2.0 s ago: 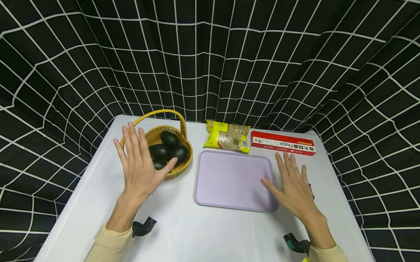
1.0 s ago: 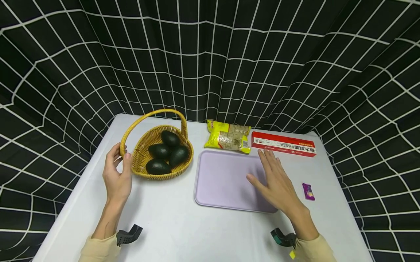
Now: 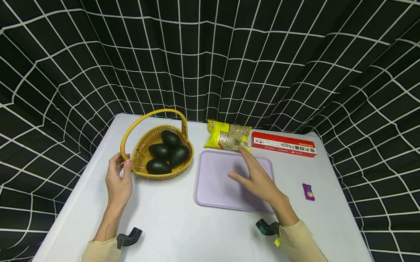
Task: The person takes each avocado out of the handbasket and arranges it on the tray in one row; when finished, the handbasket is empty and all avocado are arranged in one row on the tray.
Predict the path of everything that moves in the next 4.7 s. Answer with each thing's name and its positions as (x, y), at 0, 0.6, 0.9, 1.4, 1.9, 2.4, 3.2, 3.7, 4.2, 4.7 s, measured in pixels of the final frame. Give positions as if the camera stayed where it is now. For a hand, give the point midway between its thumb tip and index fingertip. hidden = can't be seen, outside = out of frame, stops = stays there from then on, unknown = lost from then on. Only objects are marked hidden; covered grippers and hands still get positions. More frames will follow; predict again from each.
right hand: (237, 161) (222, 157) (213, 156) (198, 156) (188, 155) (183, 152) (180, 149) (177, 150) (177, 154) (177, 155)

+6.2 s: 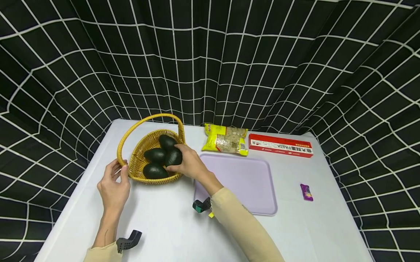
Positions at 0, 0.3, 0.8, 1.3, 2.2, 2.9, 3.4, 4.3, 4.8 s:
dark green avocado: (173, 158) (177, 156) (181, 155) (190, 156) (204, 167) (207, 173) stops
right hand: (175, 156) (177, 154) (182, 155) (191, 156) (206, 167) (208, 173) stops

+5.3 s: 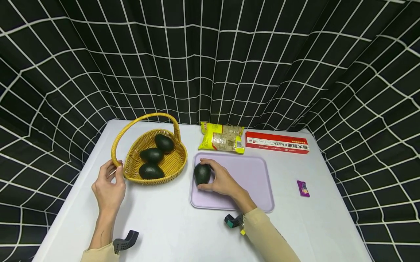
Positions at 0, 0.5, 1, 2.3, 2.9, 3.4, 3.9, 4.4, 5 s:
right hand: (203, 175) (203, 174) (203, 170) (169, 146) (167, 142) (167, 140) stops

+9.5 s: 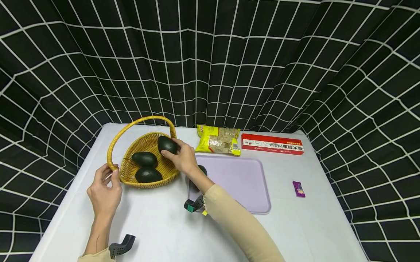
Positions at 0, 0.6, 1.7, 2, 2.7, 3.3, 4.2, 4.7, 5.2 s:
dark green avocado: (168, 146) (173, 146) (196, 146) (204, 150) (213, 161) (216, 171) (216, 174) stops
right hand: (171, 144) (177, 145) (202, 146) (210, 149) (219, 161) (222, 171) stops

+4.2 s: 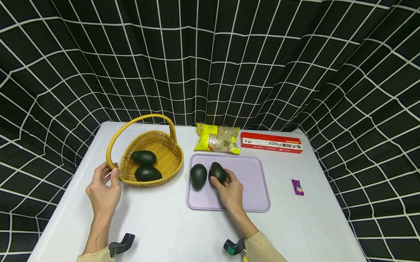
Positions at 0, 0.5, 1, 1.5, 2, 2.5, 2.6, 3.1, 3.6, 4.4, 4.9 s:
right hand: (222, 174) (223, 174) (221, 171) (220, 172) (220, 173) (221, 173) (220, 173) (222, 166) (204, 153) (154, 142) (152, 144)

